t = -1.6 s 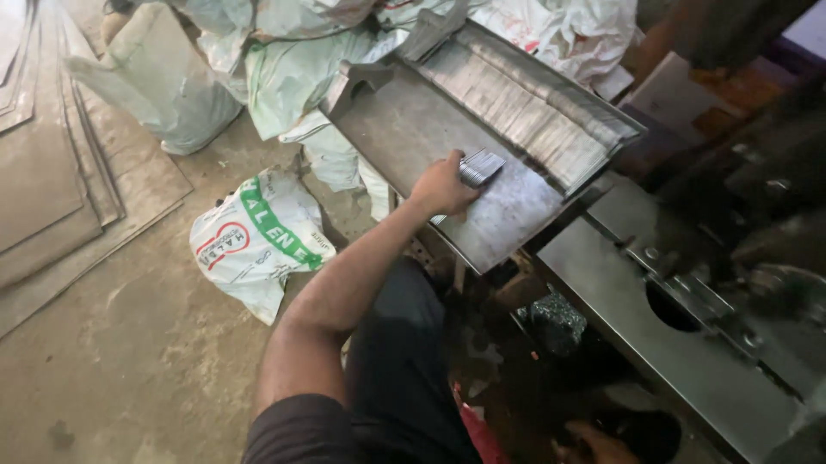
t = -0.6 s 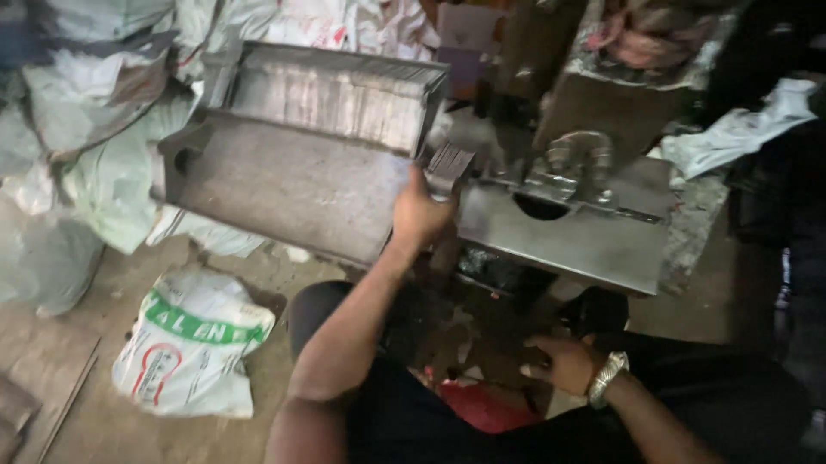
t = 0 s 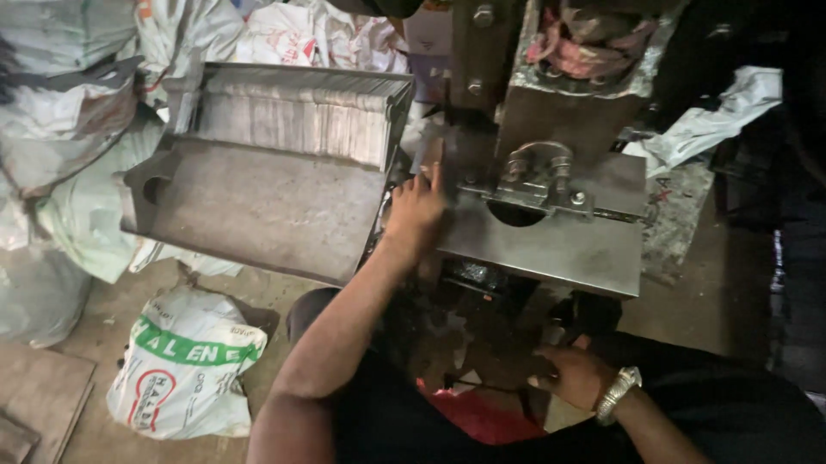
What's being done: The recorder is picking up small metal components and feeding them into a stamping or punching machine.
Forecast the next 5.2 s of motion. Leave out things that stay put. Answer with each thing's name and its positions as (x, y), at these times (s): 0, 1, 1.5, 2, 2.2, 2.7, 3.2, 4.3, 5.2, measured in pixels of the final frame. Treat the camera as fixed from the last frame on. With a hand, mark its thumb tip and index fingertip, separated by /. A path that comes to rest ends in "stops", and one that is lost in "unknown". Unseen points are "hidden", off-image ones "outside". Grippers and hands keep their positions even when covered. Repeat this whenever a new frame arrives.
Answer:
stack of notched metal plates: (435, 165) (433, 180) (437, 191) stops
notched metal plate: hidden hidden (515, 230) (524, 213) (523, 213) (527, 213) (533, 244) (592, 249) (613, 203)
left hand: (437, 198)/(432, 162) (431, 215)/(444, 201) (514, 271)/(521, 250) (521, 268)/(530, 242) (524, 269)/(531, 243) (529, 268)/(533, 248) (438, 226)/(432, 193) (523, 260)/(526, 235) (526, 271)/(531, 245)
right hand: (533, 382)/(535, 349) (528, 391)/(531, 357) (565, 340)/(567, 312) (551, 228)/(556, 219) (540, 227)/(544, 217) (544, 263)/(530, 237) (545, 229)/(537, 239) (609, 244)/(605, 243) (567, 249)/(560, 222)

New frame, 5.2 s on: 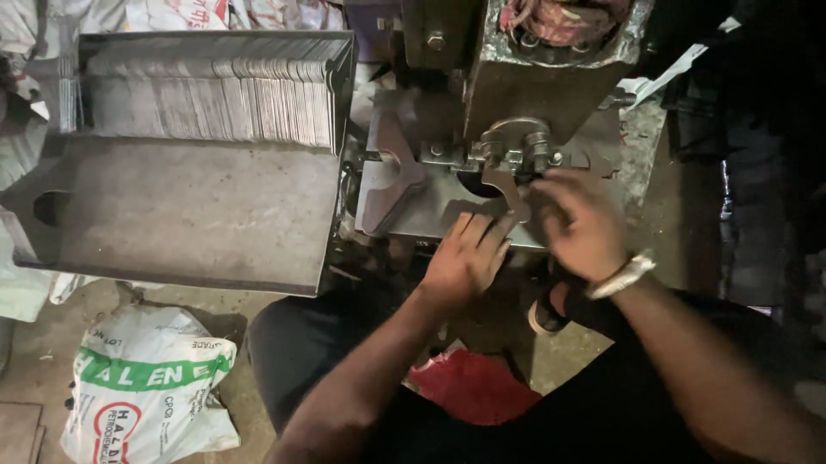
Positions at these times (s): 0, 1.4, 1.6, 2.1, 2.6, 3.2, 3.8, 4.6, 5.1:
notched metal plate: (510, 196) (490, 208) (517, 226) (603, 151) (597, 166) (597, 166) (597, 166) hidden hidden
notched metal plate: hidden (433, 172) (493, 194) (507, 188) (507, 190) (506, 225) (494, 213) (598, 167) (599, 149)
left hand: (509, 246)/(511, 216) (429, 217)/(430, 196) (486, 247)/(492, 217) (503, 238)/(504, 216) (509, 239)/(512, 212) (409, 205)/(398, 187) (389, 204)/(390, 179) (505, 238)/(507, 215) (507, 240)/(510, 216)
right hand: (548, 214)/(539, 185) (511, 196)/(506, 203) (536, 211)/(536, 220) (598, 156)/(613, 153) (558, 205)/(558, 175) (514, 212)/(505, 222) (505, 187)/(495, 201) (625, 159)/(621, 160) (597, 156)/(611, 145)

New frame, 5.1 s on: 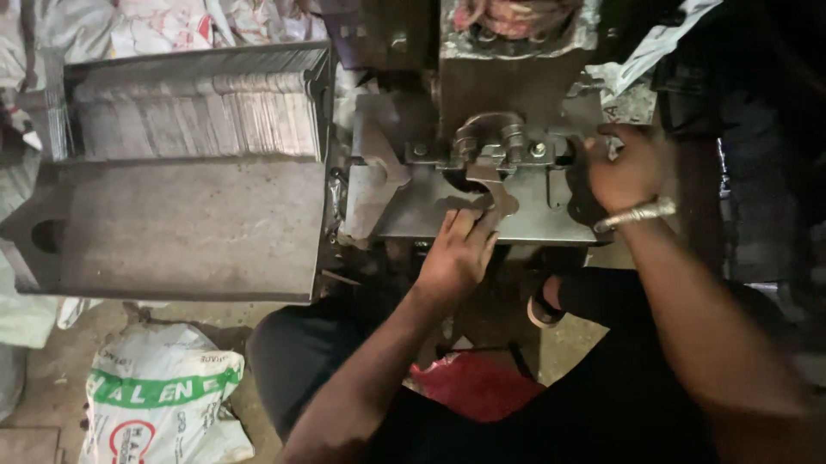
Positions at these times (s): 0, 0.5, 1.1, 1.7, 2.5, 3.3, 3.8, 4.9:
notched metal plate: (587, 139) (583, 156) (583, 156) (583, 156) hidden hidden hidden hidden
notched metal plate: (497, 193) (468, 234) (488, 208) (506, 225) (589, 139) (586, 153) (586, 153) hidden
notched metal plate: hidden hidden hidden (477, 193) (499, 189) (493, 224) (490, 204) (587, 141)
left hand: (496, 237)/(497, 212) (471, 257)/(458, 218) (383, 215)/(375, 186) (468, 247)/(468, 215) (499, 240)/(497, 205) (414, 212)/(404, 179) (383, 201)/(384, 178) (499, 235)/(500, 205)
right hand: (585, 146)/(600, 134) (507, 248)/(489, 227) (499, 187)/(488, 198) (529, 208)/(520, 205) (599, 144)/(614, 130) (503, 214)/(494, 225) (503, 179)/(490, 190) (593, 138)/(596, 130)

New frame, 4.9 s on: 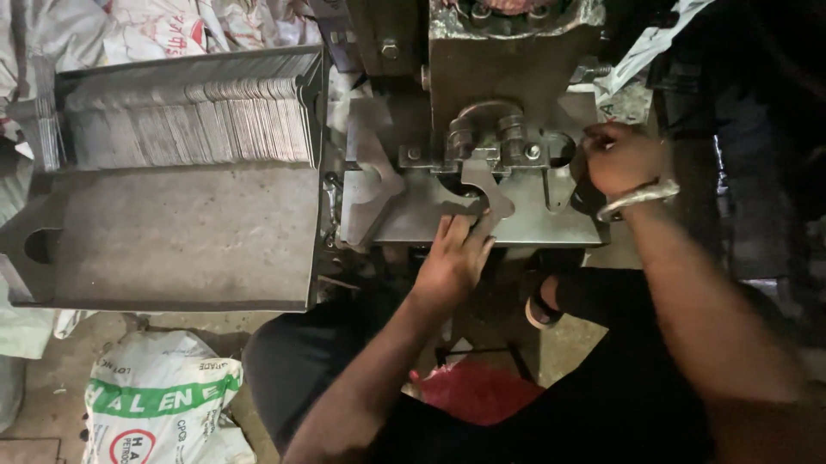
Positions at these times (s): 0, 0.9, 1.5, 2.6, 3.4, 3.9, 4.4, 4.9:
notched metal plate: (580, 144) (573, 162) (573, 162) hidden hidden hidden hidden hidden
notched metal plate: (490, 193) (460, 232) (486, 214) (586, 148) (581, 159) (581, 159) (581, 159) hidden
notched metal plate: hidden hidden hidden (495, 193) (482, 227) (482, 212) (484, 209) (585, 193)
left hand: (492, 243)/(491, 213) (437, 252)/(427, 209) (380, 224)/(375, 196) (495, 239)/(495, 209) (493, 265)/(486, 237) (382, 222)/(379, 198) (394, 229)/(399, 196) (502, 239)/(510, 206)
right hand: (586, 142)/(589, 132) (506, 253)/(497, 246) (494, 186)/(487, 201) (598, 140)/(601, 139) (506, 257)/(487, 227) (496, 192)/(487, 201) (497, 187)/(487, 201) (603, 178)/(603, 173)

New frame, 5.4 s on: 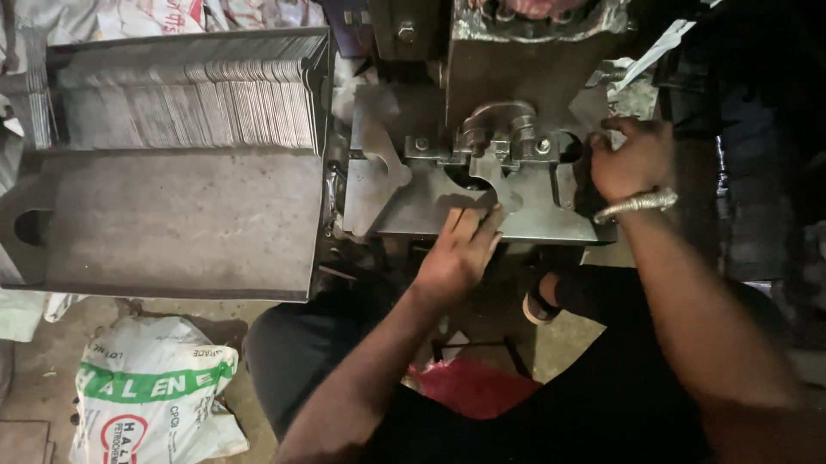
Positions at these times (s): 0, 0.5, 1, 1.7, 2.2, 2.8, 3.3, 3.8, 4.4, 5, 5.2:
notched metal plate: (589, 131) (584, 154) (584, 154) (584, 154) hidden hidden hidden hidden hidden hidden hidden
notched metal plate: (499, 188) (473, 203) (466, 228) (475, 228) (588, 166) (577, 159) (577, 159) (577, 159) (577, 159) hidden hidden
notched metal plate: hidden hidden hidden (451, 194) (495, 181) (497, 188) (482, 240) (491, 211) (487, 214) (582, 143) (583, 141)
notched metal plate: hidden hidden hidden hidden hidden hidden hidden hidden (470, 187) (497, 184) (499, 188)
left hand: (499, 241)/(500, 208) (495, 244)/(494, 220) (387, 206)/(376, 182) (445, 246)/(448, 216) (497, 229)/(494, 199) (499, 239)/(494, 206) (465, 240)/(461, 207) (390, 213)/(381, 188) (453, 242)/(457, 214) (498, 236)/(494, 205) (499, 237)/(496, 205)
right hand: (593, 138)/(605, 124) (504, 235)/(489, 199) (505, 185)/(493, 199) (508, 189)/(504, 199) (613, 150)/(622, 152) (567, 163)/(575, 144) (511, 246)/(500, 225) (504, 180)/(494, 192) (508, 184)/(504, 186) (597, 136)/(607, 129) (590, 140)/(606, 133)

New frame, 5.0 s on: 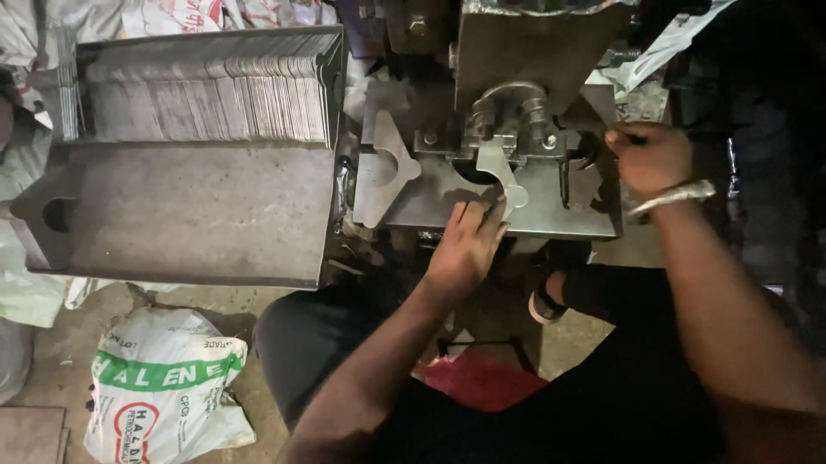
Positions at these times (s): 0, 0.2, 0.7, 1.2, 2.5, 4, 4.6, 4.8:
notched metal plate: (505, 182) (506, 185) (500, 172) (500, 203) (598, 156) (590, 140) stops
notched metal plate: hidden hidden hidden hidden (500, 180) (488, 195) (488, 192) (534, 211)
notched metal plate: hidden hidden hidden hidden hidden hidden (443, 181) (494, 192)
left hand: (504, 234)/(501, 202) (505, 234)/(503, 202) (505, 237)/(504, 197) (395, 198)/(391, 178) (499, 228)/(495, 198) (393, 205)/(388, 173) (428, 226)/(431, 199) (485, 235)/(484, 214)
right hand: (607, 136)/(617, 128) (599, 139)/(615, 132) (513, 234)/(502, 192) (508, 180)/(496, 192) (616, 141)/(616, 142) (499, 173)/(490, 182) (506, 182)/(508, 194) (557, 207)/(551, 201)

